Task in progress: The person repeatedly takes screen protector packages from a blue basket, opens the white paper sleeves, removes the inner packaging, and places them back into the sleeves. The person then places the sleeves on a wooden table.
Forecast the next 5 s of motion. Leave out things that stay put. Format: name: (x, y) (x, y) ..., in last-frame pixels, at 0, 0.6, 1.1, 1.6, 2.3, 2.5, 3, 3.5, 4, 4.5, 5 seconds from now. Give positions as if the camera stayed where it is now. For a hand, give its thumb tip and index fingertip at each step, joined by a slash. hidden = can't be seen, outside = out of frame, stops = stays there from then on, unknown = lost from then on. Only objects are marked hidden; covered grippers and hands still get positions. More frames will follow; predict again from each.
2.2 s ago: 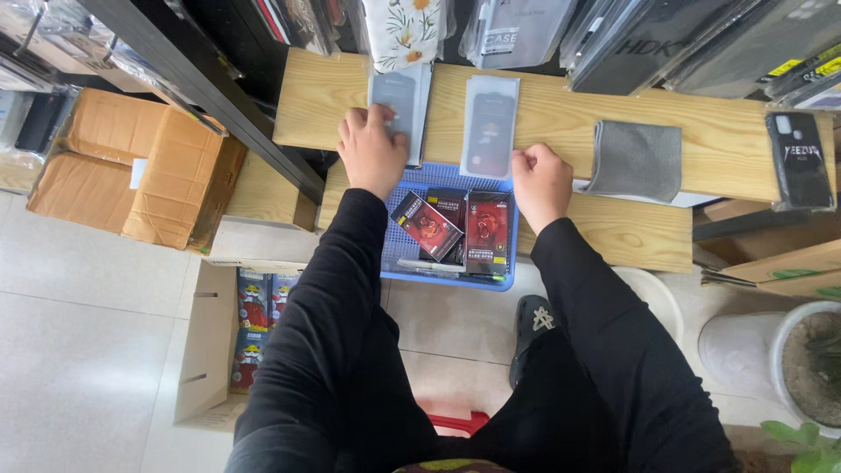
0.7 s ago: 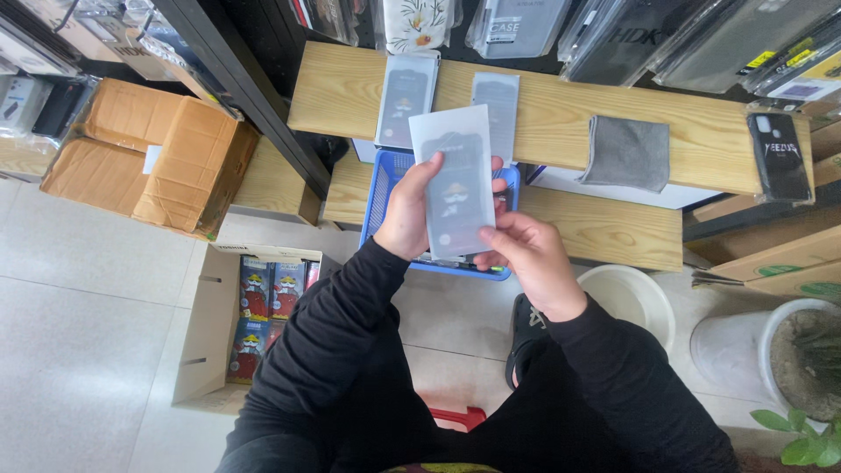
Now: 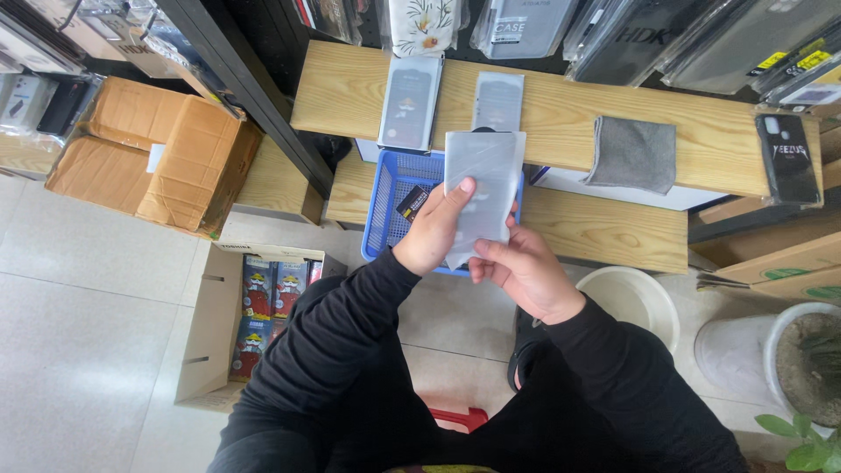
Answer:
translucent white paper sleeve: (480, 197) (452, 197) (507, 278) (518, 302) (496, 269) (490, 268) (475, 237) (464, 227) (454, 212) (481, 239) (467, 226)
black printed tempered glass screen protector: (480, 193) (452, 175) (516, 255) (575, 203) (503, 246) (495, 252) (480, 238) (470, 229) (460, 221) (487, 247) (471, 228)
left hand: (484, 180)/(507, 185) (453, 173)/(476, 172) (516, 247)/(544, 262) (515, 307)/(553, 297) (475, 215)/(533, 235) (470, 214)/(528, 227) (452, 205)/(502, 212) (438, 191)/(481, 189) (431, 180)/(489, 193) (460, 204)/(503, 219) (440, 182)/(490, 195)
right hand: (475, 243)/(475, 244) (520, 215)/(515, 223) (573, 223)/(516, 166) (653, 156)/(599, 122) (568, 170)/(529, 152) (561, 178)/(518, 159) (518, 229)/(506, 166) (475, 301)/(447, 238) (452, 345)/(422, 290) (511, 262)/(483, 203) (466, 327)/(439, 261)

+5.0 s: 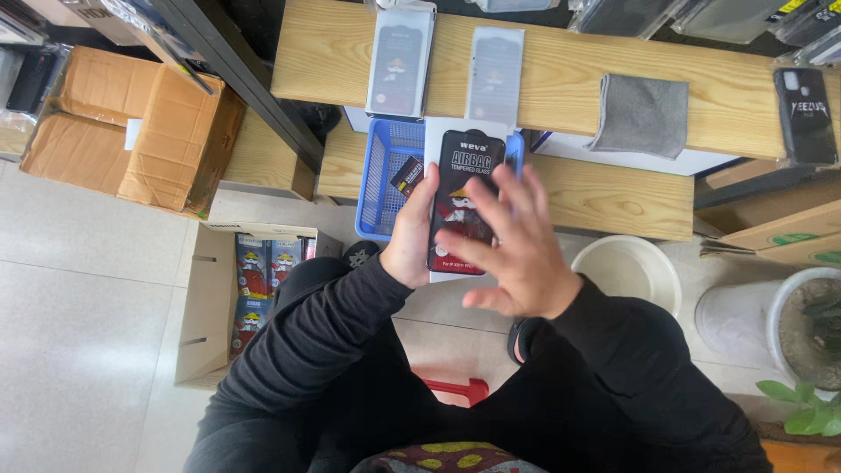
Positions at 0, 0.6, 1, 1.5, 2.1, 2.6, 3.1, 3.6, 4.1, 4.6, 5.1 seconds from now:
translucent white paper sleeve: (463, 200) (485, 229) (484, 222) (471, 213) (475, 217) (474, 208) (411, 160) (410, 161) (406, 158) (420, 168) (438, 189)
black printed tempered glass screen protector: (467, 202) (490, 237) (486, 227) (475, 218) (480, 220) (476, 211) (421, 159) (421, 159) (414, 156) (435, 165) (464, 195)
left hand: (432, 152)/(487, 165) (477, 190)/(510, 216) (472, 179)/(510, 196) (453, 161)/(485, 182) (465, 196)/(496, 194) (449, 172)/(492, 180) (383, 132)/(455, 129) (383, 137)/(441, 127) (362, 130)/(445, 125) (405, 147)/(446, 138) (470, 182)/(468, 163)
right hand: (463, 310)/(432, 240) (501, 243)/(481, 171) (501, 247)/(493, 159) (471, 268)/(445, 203) (515, 221)/(510, 142) (513, 218)/(518, 135) (477, 263)/(461, 191) (449, 301)/(426, 235) (485, 275)/(470, 203) (467, 296)/(448, 228) (490, 301)/(458, 240)

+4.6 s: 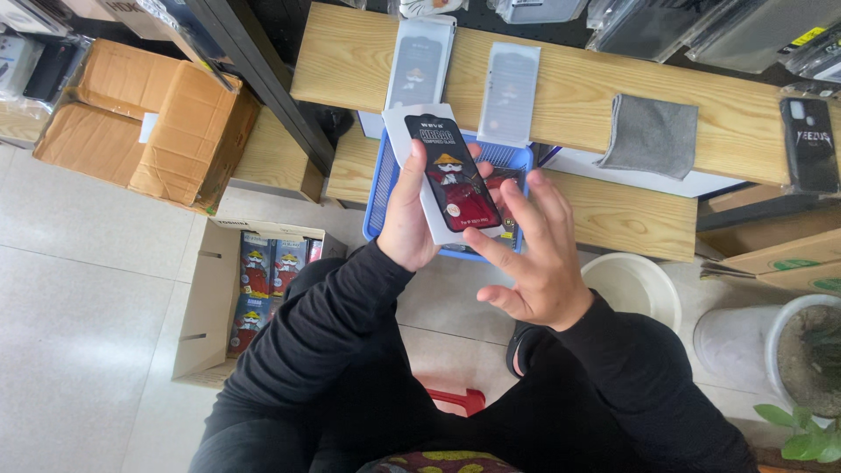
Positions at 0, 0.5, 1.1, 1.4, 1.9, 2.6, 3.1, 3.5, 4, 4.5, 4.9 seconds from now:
translucent white paper sleeve: (438, 175) (455, 196) (504, 222) (501, 221) (487, 201) (472, 186) (484, 193) (520, 206) (460, 188) (460, 196) (482, 213)
black printed tempered glass screen protector: (452, 172) (480, 203) (520, 223) (518, 218) (560, 213) (585, 219) (575, 210) (537, 199) (480, 163) (486, 170) (510, 194)
left hand: (425, 153)/(463, 147) (487, 191)/(485, 172) (535, 278)/(532, 179) (531, 273)/(507, 161) (496, 201)/(497, 148) (482, 176)/(496, 144) (493, 200)/(494, 142) (523, 217)/(537, 166) (454, 164)/(509, 161) (449, 176)/(505, 175) (476, 188)/(527, 187)
right hand: (479, 301)/(464, 234) (503, 307)/(473, 247) (556, 266)/(523, 196) (561, 226)/(543, 165) (631, 170)/(584, 129) (663, 179)/(586, 142) (645, 167)/(592, 126) (584, 172)/(572, 132) (613, 158)/(565, 138) (604, 167)/(546, 151) (559, 214)/(545, 172)

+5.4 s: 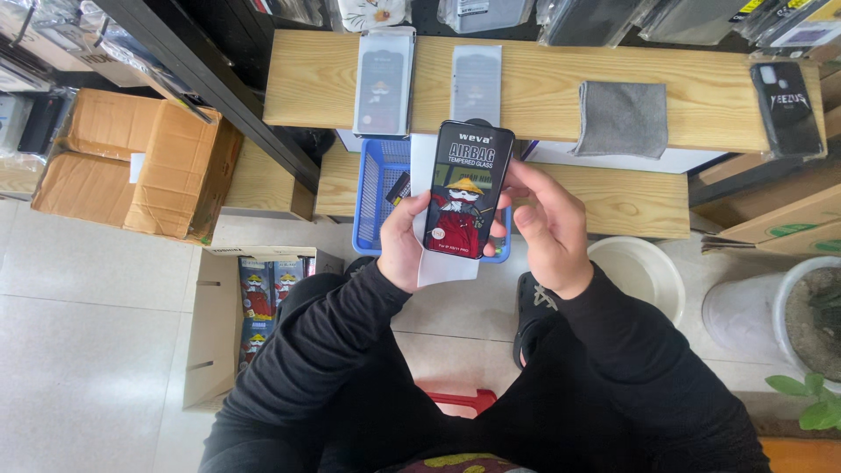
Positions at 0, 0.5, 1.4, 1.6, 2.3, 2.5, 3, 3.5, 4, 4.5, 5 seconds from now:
translucent white paper sleeve: (444, 210) (436, 203) (461, 202) (503, 194) (461, 178) (460, 181) (451, 229) (448, 198) (457, 192) (468, 212) (460, 239)
black printed tempered glass screen protector: (468, 189) (455, 179) (484, 193) (506, 194) (596, 153) (584, 160) (530, 195) (542, 162) (553, 162) (475, 194) (458, 247)
left hand: (429, 187)/(485, 182) (418, 178)/(477, 177) (457, 214)/(492, 176) (477, 224)/(506, 185) (446, 189)/(453, 186) (450, 192)/(457, 188) (462, 198)/(458, 200) (455, 195)/(456, 193) (452, 196)/(457, 189) (470, 198)/(467, 192) (479, 198)/(478, 195)
right hand: (514, 209)/(502, 165) (523, 193)/(506, 155) (503, 210)/(531, 145) (492, 203)/(526, 141) (665, 143)/(652, 100) (653, 145)/(634, 101) (575, 176)/(561, 125) (603, 150)/(610, 116) (604, 147)/(609, 121) (508, 178)/(513, 143) (477, 207)/(477, 193)

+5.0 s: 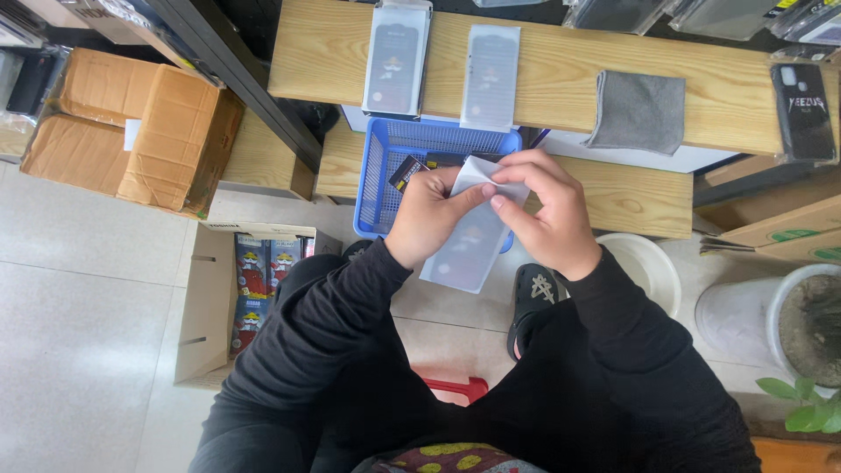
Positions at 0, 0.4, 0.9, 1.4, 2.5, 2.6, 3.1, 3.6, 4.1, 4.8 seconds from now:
translucent white paper sleeve: (473, 226) (469, 220) (439, 199) (487, 200) (481, 235) (478, 227) (436, 177) (451, 134) (456, 127) (492, 76)
black printed tempered glass screen protector: (470, 234) (466, 228) (439, 209) (486, 208) (479, 244) (477, 233) (436, 187) (451, 144) (456, 134) (492, 82)
left hand: (495, 185)/(493, 182) (490, 177)/(487, 181) (408, 120)/(424, 134) (484, 181)/(472, 193) (480, 183)/(477, 195) (473, 170)/(473, 183) (380, 97)/(403, 107) (434, 127)/(431, 126) (455, 156)/(442, 133) (383, 82)/(380, 67)
right hand: (494, 193)/(495, 178) (496, 193)/(500, 178) (428, 267)/(424, 277) (471, 208)/(460, 207) (517, 162)/(510, 182) (524, 154)/(513, 172) (446, 219)/(448, 249) (467, 198)/(462, 217) (469, 181)/(468, 198) (512, 119)/(519, 137)

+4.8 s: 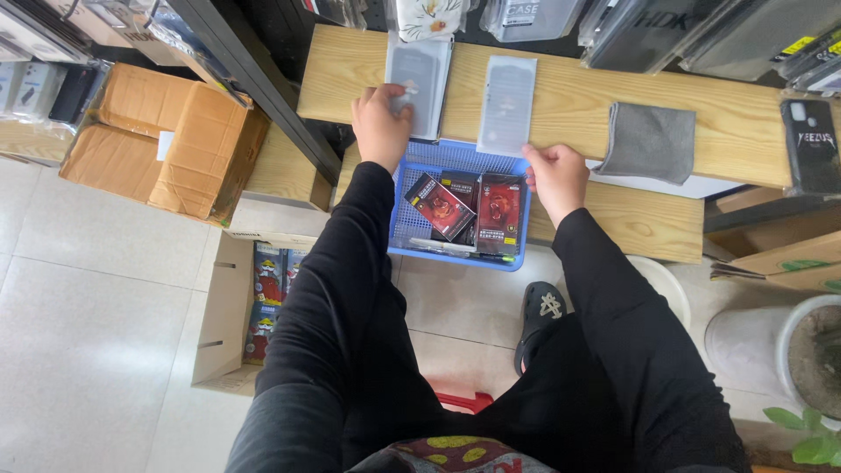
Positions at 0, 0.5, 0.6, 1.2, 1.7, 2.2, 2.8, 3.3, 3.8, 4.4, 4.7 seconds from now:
translucent white paper sleeve: (507, 106) (509, 104) (509, 104) (483, 135) (472, 222) (481, 230) (485, 200) (479, 185) (503, 175) (516, 204) (543, 253)
black printed tempered glass screen protector: (507, 112) (509, 109) (509, 110) (485, 142) (472, 228) (481, 230) (485, 196) (479, 176) (504, 155) (523, 182) (555, 229)
left hand: (404, 108)/(402, 93) (424, 113)/(407, 93) (432, 119)/(412, 93) (459, 132)/(458, 117) (419, 184)/(518, 201) (441, 201)/(521, 215) (450, 180)/(524, 190) (445, 170)/(476, 169) (496, 202)/(494, 204) (500, 225)/(500, 226) (525, 271)/(532, 274)
right hand: (525, 146)/(532, 164) (520, 140)/(524, 159) (524, 140)/(526, 159) (527, 184)/(526, 190) (468, 274)/(466, 289) (467, 290)/(469, 301) (465, 255)/(465, 268) (461, 250)/(459, 246) (475, 231)/(472, 242) (581, 179)/(546, 145) (632, 200)/(570, 137)

